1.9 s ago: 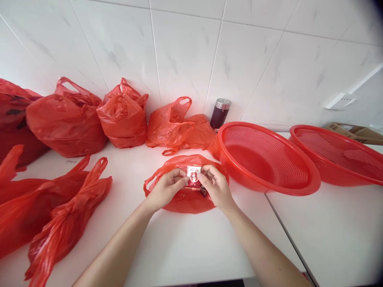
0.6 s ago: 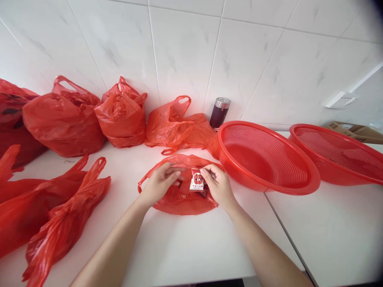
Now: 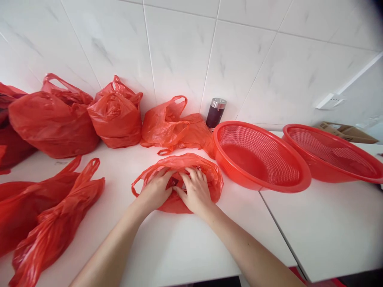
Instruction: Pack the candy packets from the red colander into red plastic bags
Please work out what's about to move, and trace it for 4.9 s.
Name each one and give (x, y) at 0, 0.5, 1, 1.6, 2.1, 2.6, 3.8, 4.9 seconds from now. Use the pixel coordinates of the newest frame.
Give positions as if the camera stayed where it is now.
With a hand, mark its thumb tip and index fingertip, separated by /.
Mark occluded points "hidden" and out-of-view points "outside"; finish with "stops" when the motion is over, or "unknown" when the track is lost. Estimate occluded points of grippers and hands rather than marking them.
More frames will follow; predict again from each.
red plastic bag with candy packets: (178, 182) (176, 188) (177, 190) (177, 190) (178, 190) (177, 192) (177, 192) (181, 185)
left hand: (170, 186)/(179, 171) (168, 185)/(181, 171) (184, 176)/(184, 184) (174, 181)/(178, 176) (169, 189)/(179, 182) (185, 178)/(185, 187) (179, 172)/(185, 172) (188, 190)/(192, 175)
right hand: (177, 186)/(178, 177) (198, 171)/(199, 172) (197, 169)/(199, 172) (187, 181)/(188, 178) (187, 183)/(189, 181) (192, 173)/(193, 183) (189, 178)/(189, 176) (191, 195)/(191, 171)

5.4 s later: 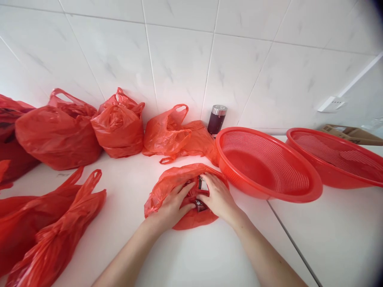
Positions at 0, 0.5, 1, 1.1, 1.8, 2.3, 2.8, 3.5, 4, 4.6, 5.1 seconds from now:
red plastic bag with candy packets: (186, 196) (186, 197) (182, 198) (182, 198) (184, 192) (184, 199) (182, 200) (180, 207) (183, 212) hidden hidden
left hand: (193, 202)/(195, 184) (187, 193)/(188, 181) (196, 201)/(188, 181) (196, 202)/(189, 182) (190, 196)/(188, 176) (179, 197)/(172, 177) (178, 197)/(172, 177) (181, 215)/(175, 188) (149, 240)/(144, 223) unknown
right hand: (202, 194)/(200, 175) (203, 191)/(202, 171) (202, 189)/(199, 175) (202, 189)/(198, 177) (200, 182)/(196, 172) (203, 184)/(199, 173) (200, 184)/(198, 173) (204, 199)/(198, 187) (226, 210)/(218, 198) (279, 111)/(264, 95) unknown

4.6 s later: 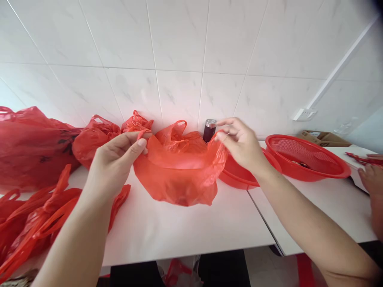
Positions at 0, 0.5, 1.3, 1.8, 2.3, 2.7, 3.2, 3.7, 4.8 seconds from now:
red plastic bag with candy packets: (181, 174) (178, 189) (170, 203) (183, 204) (173, 201) (174, 205) (177, 198) (178, 197) (180, 196)
left hand: (143, 141)/(146, 140) (170, 158)/(175, 134) (181, 185)/(183, 192) (171, 173)/(184, 164) (143, 206)/(150, 211) (165, 189)/(170, 189) (160, 190)/(165, 187) (163, 187)/(165, 188) (176, 186)/(175, 185)
right hand: (219, 135)/(216, 128) (201, 137)/(194, 129) (185, 173)/(181, 165) (180, 170)/(179, 177) (201, 177)/(207, 185) (179, 194)/(184, 189) (188, 182)/(191, 185) (190, 183)/(191, 185) (202, 176)/(203, 178)

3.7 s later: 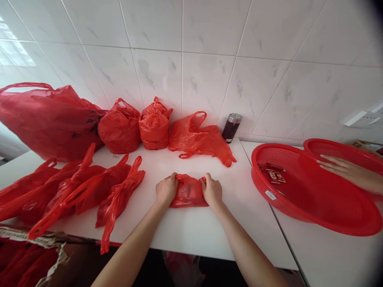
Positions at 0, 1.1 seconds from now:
left hand: (175, 179)/(177, 180) (190, 181)/(189, 180)
right hand: (203, 180)/(204, 183) (219, 176)/(219, 178)

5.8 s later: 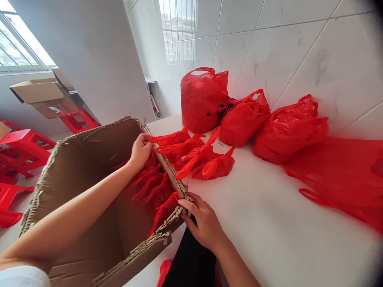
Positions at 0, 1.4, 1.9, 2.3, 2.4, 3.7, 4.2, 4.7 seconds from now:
small filled red plastic bag: (215, 166) hidden hidden (163, 201) (158, 202) stops
small filled red plastic bag: (196, 157) (196, 157) (196, 157) (196, 157) (196, 157) (151, 218) (170, 208) (172, 210)

